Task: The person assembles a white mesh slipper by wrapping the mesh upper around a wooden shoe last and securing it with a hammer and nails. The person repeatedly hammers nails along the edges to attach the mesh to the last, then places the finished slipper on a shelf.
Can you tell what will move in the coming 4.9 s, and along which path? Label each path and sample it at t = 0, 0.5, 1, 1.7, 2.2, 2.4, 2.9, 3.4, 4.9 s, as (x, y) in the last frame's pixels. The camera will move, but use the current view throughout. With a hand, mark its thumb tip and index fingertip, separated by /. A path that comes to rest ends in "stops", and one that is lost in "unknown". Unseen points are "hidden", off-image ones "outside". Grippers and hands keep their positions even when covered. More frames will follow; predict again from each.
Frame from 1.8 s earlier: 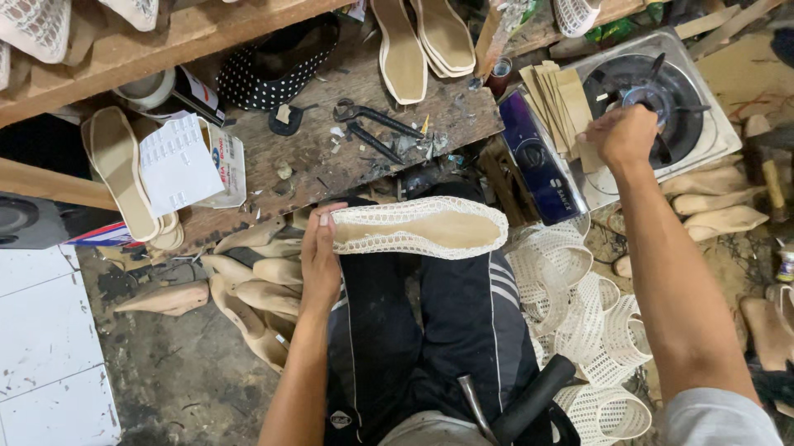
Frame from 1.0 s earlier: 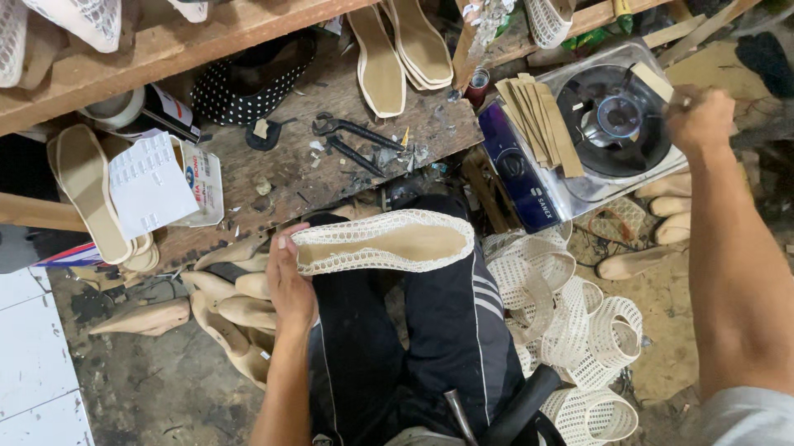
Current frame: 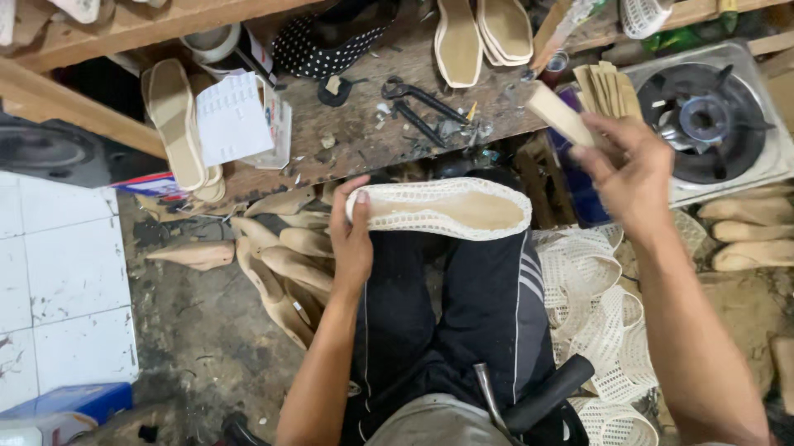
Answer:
white mesh slipper on a last: (439, 208) (391, 215) (357, 215) (366, 243) (369, 255) (377, 250) (384, 251) (379, 254) (450, 382)
tan cardboard strip: (562, 118) (387, 207) (397, 217) (397, 217) (397, 217) (397, 217) (397, 217) (397, 217) hidden
cobbler's hammer with black handle: (536, 403) (536, 403) (500, 422) (426, 264) (511, 288) (488, 260) (516, 263) (434, 271) (546, 322)
left hand: (358, 197)/(368, 183) (308, 203)/(321, 190) (290, 215)/(286, 201) (297, 243)/(289, 230) (300, 248)/(293, 231) (304, 244)/(297, 226) (308, 247)/(303, 227) (253, 247)/(294, 226) outside/(381, 313)
right hand: (579, 158)/(589, 124) (378, 234)/(367, 205) (496, 445)/(476, 378) (356, 324)/(372, 323) (421, 353)/(428, 321) (431, 322)/(441, 323) (494, 316)/(490, 329) (348, 357)/(375, 332) outside/(501, 381)

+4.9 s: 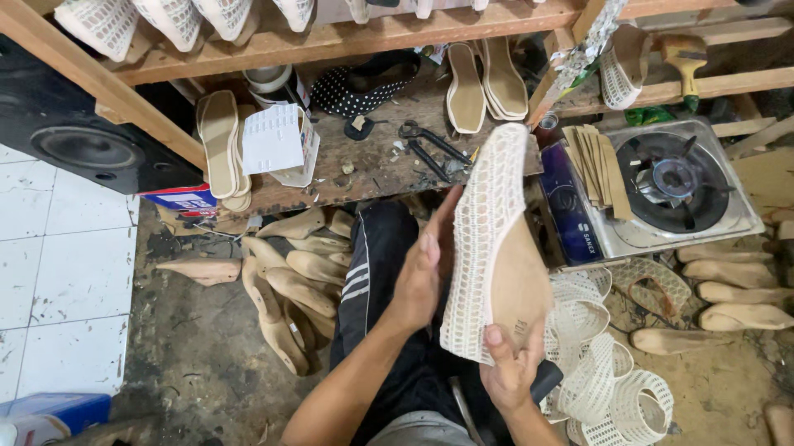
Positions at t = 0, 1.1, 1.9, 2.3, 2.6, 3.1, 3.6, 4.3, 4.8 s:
white mesh slipper on a last: (496, 248) outside hidden hidden hidden hidden hidden hidden hidden
wooden shoe last: (300, 291) (300, 291) (300, 291) (300, 291) (300, 291) (300, 291) (334, 164) (343, 164) (341, 158)
left hand: (424, 242)/(459, 192) (401, 145)/(401, 129) (390, 85)/(388, 70) (372, 141)/(371, 140) (384, 198)/(383, 200) (372, 192)/(367, 194) (361, 151)/(343, 159) (349, 175)/(346, 178) (359, 176)/(355, 181)
right hand: (493, 331)/(524, 284) outside (442, 46)/(439, 45) (399, 98)/(393, 96) (411, 106)/(404, 105) (415, 106)/(410, 106) (415, 112)/(410, 112) (404, 115)/(400, 115) (400, 110)/(396, 110)

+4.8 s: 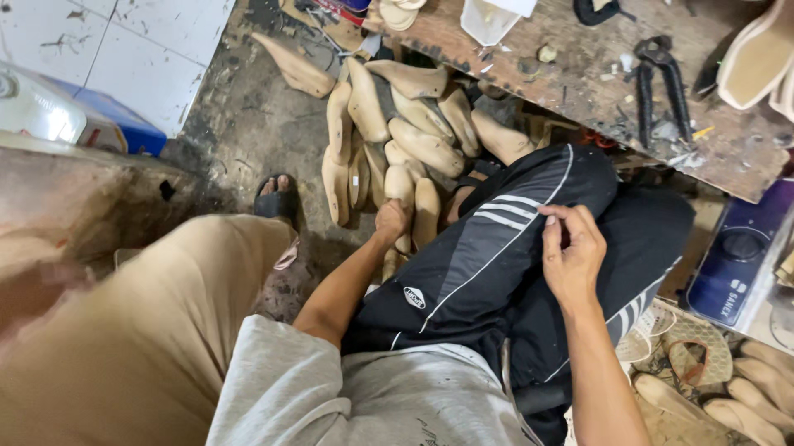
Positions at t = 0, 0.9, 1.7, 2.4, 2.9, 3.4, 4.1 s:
wooden shoe last: (501, 138) (501, 138) (506, 131) (489, 128) (438, 110) (539, 171) (536, 149)
left hand: (415, 204)/(406, 203) (377, 240)/(367, 233) (501, 147)/(507, 139) (477, 133)/(483, 126) (396, 120)/(411, 92) (510, 118)/(519, 96) (471, 104)/(471, 81)
right hand: (552, 217)/(544, 209) (560, 220)/(553, 214) (535, 208)/(526, 199) (522, 197)/(514, 186) (550, 193)/(549, 181) (556, 209)/(568, 182) (659, 111)/(656, 102)

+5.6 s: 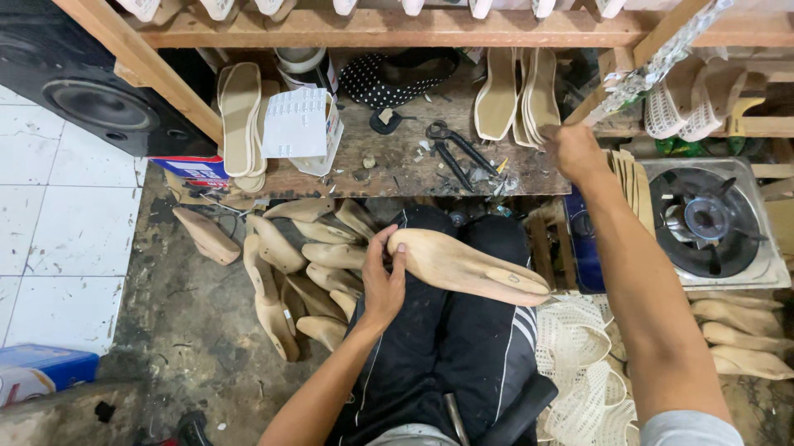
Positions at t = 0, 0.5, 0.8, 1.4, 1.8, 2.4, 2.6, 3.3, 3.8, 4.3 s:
wooden shoe last: (469, 266) (474, 264) (474, 264) (474, 264) (474, 264) (456, 265) (479, 287) (488, 290) (489, 297) (471, 207)
tan insole with white rim: (542, 97) (535, 94) (538, 95) (561, 91) (519, 187) (373, 283) (400, 281) (482, 297) (489, 303) (474, 218)
left hand: (402, 245)/(395, 228) (502, 148)/(512, 122) (508, 153)/(530, 117) (515, 151)/(522, 126) (483, 145)/(510, 149) (341, 257)/(385, 222) (377, 249)/(396, 214) (478, 299)/(485, 230) (486, 301)/(489, 238) (436, 154)/(485, 153)
right hand: (546, 145)/(539, 130) (525, 132)/(536, 115) (524, 131)/(531, 107) (558, 113)/(576, 85) (590, 179)/(572, 160) (472, 316)/(480, 258) (478, 335)/(499, 283) (477, 352)/(523, 302) (472, 356)/(524, 309) (491, 316)/(512, 263)

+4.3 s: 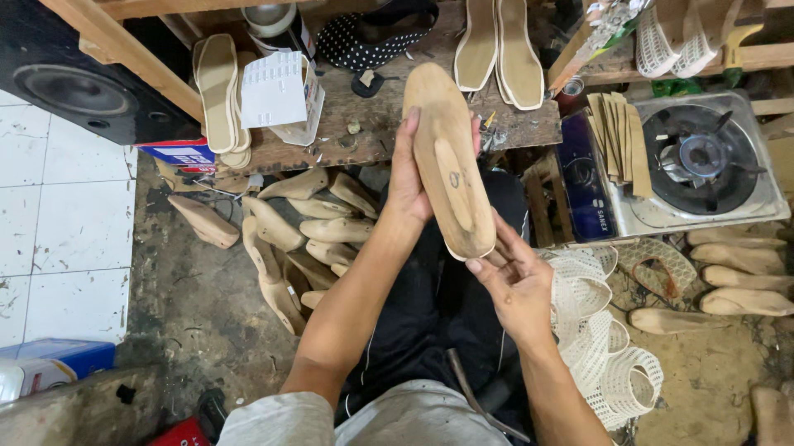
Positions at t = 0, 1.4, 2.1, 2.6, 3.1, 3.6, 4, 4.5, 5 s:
wooden shoe last: (449, 161) (471, 196) (461, 209) (478, 199) (463, 202) (460, 190) (462, 177) (454, 175) (467, 187)
tan insole with white rim: (447, 166) (466, 193) (458, 205) (456, 193) (463, 196) (460, 184) (462, 183) (454, 181) (467, 184)
left hand: (410, 111)/(460, 106) (434, 170)/(484, 146) (412, 169)/(479, 146) (482, 202)/(480, 151) (488, 217)/(519, 197) (475, 171)/(483, 139) (416, 202)/(407, 148) (410, 207)/(405, 163) (419, 206)/(415, 166)
right hand: (473, 262)/(491, 212) (485, 292)/(470, 239) (481, 307)/(471, 251) (505, 284)/(465, 247) (526, 211)/(532, 190) (487, 227)/(450, 193) (498, 226)/(440, 184) (493, 227)/(429, 185) (428, 97)/(419, 92)

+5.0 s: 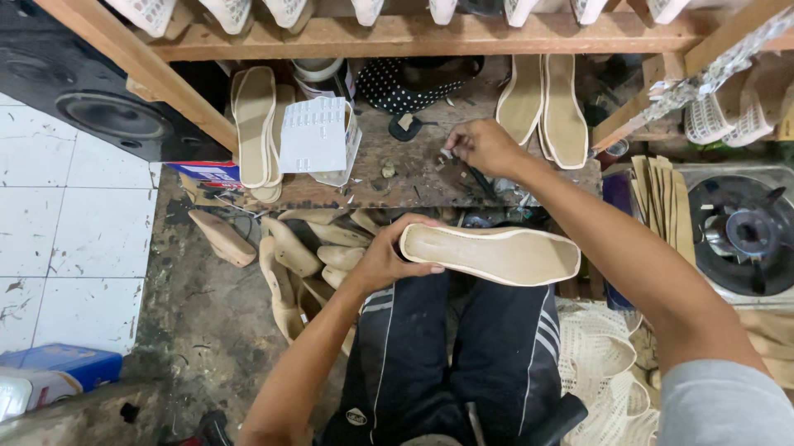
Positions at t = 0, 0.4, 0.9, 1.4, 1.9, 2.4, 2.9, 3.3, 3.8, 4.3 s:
cobbler's hammer with black handle: (546, 425) (546, 425) (546, 425) (546, 425) (546, 425) (546, 425) outside (525, 323) (504, 246) (498, 246)
wooden shoe last: (490, 256) (484, 256) (473, 261) (487, 264) (486, 264) (490, 261) (481, 259) (495, 261) (489, 254) (490, 252)
tan insole with white rim: (490, 254) (484, 253) (473, 257) (487, 260) (486, 260) (490, 257) (481, 256) (495, 260) (489, 252) (490, 250)
right hand: (455, 151)/(446, 145) (428, 147)/(426, 142) (438, 193)/(435, 193) (440, 229)/(445, 225) (437, 233)/(444, 229) (436, 240)/(439, 233) (520, 430)/(510, 398) (501, 352)/(509, 322) (486, 268)/(493, 269) (483, 265)/(493, 270)

